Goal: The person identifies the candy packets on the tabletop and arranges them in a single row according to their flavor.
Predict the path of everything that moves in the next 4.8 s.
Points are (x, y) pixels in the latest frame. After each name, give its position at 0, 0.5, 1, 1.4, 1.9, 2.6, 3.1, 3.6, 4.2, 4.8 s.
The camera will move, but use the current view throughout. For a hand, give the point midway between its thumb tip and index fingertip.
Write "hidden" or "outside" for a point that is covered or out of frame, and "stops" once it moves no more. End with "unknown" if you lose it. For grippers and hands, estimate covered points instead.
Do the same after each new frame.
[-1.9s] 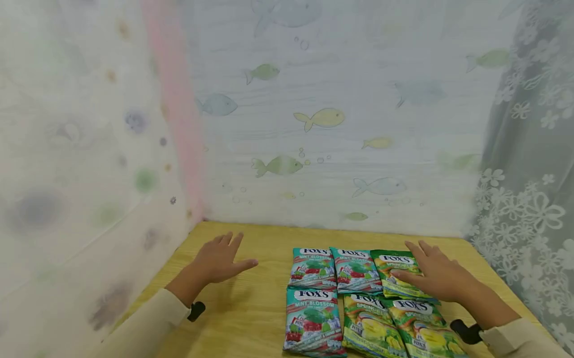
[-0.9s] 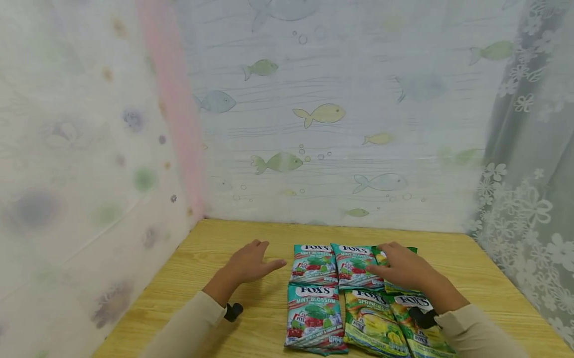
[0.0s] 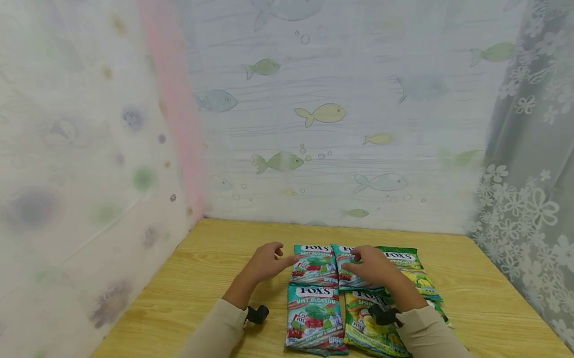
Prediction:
teal Fox's Mint Blossom candy packet: (315, 266) (315, 266) (314, 264) (314, 265) (313, 264) (311, 260) (309, 255) (299, 245) (275, 237) (254, 236)
left hand: (287, 252) (294, 263) (295, 266) (295, 267) (295, 267) (295, 261) (295, 256) (282, 246) (258, 239) (236, 236)
right hand: (343, 260) (331, 264) (332, 272) (332, 276) (326, 278) (322, 267) (322, 264) (311, 251) (288, 244) (267, 243)

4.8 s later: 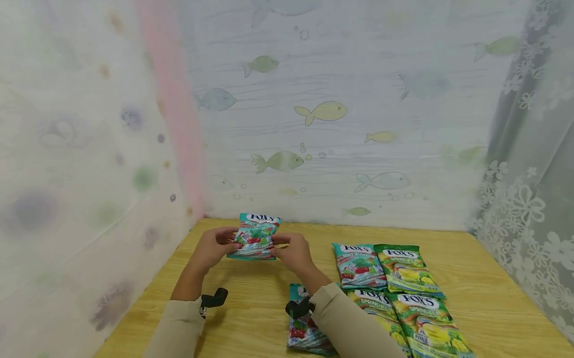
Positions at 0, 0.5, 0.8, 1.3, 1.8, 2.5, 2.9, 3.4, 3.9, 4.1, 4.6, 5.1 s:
teal Fox's Mint Blossom candy packet: (256, 237) (244, 242) (240, 246) (237, 250) (237, 252) (237, 252) (238, 252) (237, 252) (238, 251) (238, 252) (241, 281) (241, 281)
left hand: (237, 237) (226, 240) (223, 245) (220, 250) (218, 253) (221, 255) (221, 254) (221, 253) (220, 251) (221, 252) (227, 246) (244, 238)
right hand: (268, 243) (257, 249) (253, 254) (246, 259) (246, 263) (249, 260) (242, 264) (242, 263) (246, 259) (250, 261) (258, 256) (265, 253)

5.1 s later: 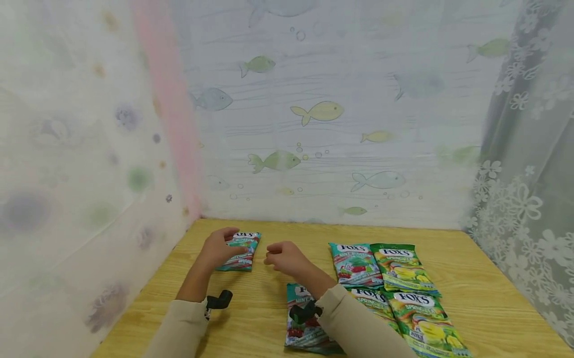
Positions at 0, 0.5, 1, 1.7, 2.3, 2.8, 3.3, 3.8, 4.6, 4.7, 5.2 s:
left hand: (241, 238) (259, 236) (284, 244) (329, 274) (341, 280) (345, 284) (343, 285) (337, 283) stops
right hand: (262, 253) (283, 246) (317, 245) (366, 263) (380, 265) (378, 271) (370, 279) (366, 278) (370, 275) stops

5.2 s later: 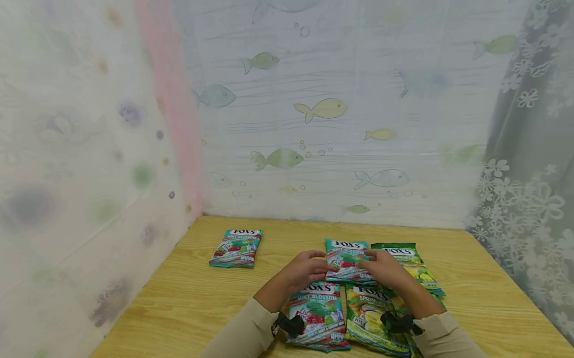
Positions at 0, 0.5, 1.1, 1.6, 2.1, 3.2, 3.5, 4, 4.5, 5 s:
teal Fox's Mint Blossom candy packet: (348, 261) (347, 261) (351, 266) (350, 265) (349, 261) (325, 249) (320, 247) (309, 244) (298, 245) (290, 246)
left hand: (325, 259) (326, 258) (329, 263) (329, 262) (327, 258) (303, 248) (297, 246) (285, 242) (275, 244) (268, 244)
right hand: (357, 257) (357, 256) (360, 260) (360, 258) (358, 255) (339, 248) (333, 247) (320, 246) (308, 247) (301, 249)

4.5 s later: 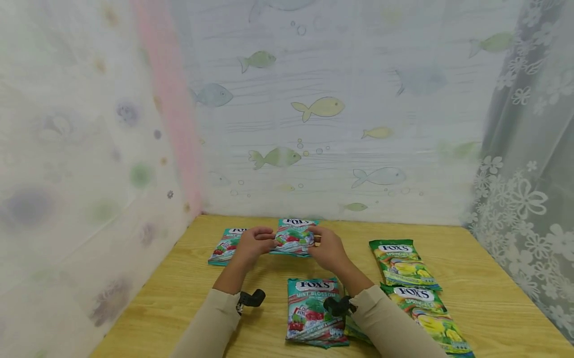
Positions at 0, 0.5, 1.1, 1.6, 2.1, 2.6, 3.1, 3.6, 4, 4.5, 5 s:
teal Fox's Mint Blossom candy packet: (295, 237) (288, 238) (282, 241) (276, 246) (273, 246) (269, 246) (265, 246) stops
left hand: (273, 236) (267, 236) (261, 237) (257, 241) (254, 244) (250, 244) (246, 244) (246, 244) (248, 242) (264, 237) (284, 255)
right hand: (305, 239) (298, 242) (292, 244) (287, 250) (283, 251) (281, 252) (276, 254) (276, 256) (277, 255) (284, 258) (304, 270)

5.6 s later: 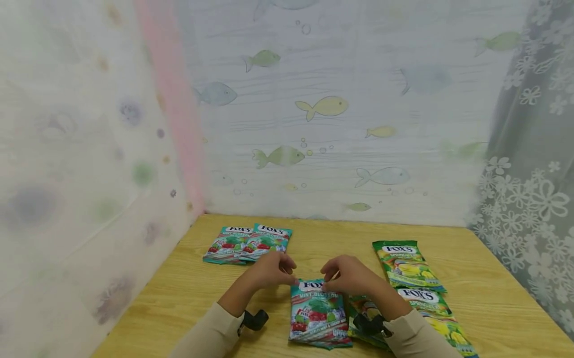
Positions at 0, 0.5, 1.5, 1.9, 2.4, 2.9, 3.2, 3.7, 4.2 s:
teal Fox's Mint Blossom candy packet: (318, 313) (320, 314) (318, 310) (318, 306) (321, 295) (317, 292) (315, 289) (317, 283) (318, 268)
left hand: (295, 276) (297, 285) (296, 280) (298, 278) (299, 288) (294, 285) (290, 282) (290, 275) (295, 262)
right hand: (319, 280) (325, 282) (324, 288) (326, 284) (328, 271) (332, 269) (333, 286) (334, 278) (334, 269)

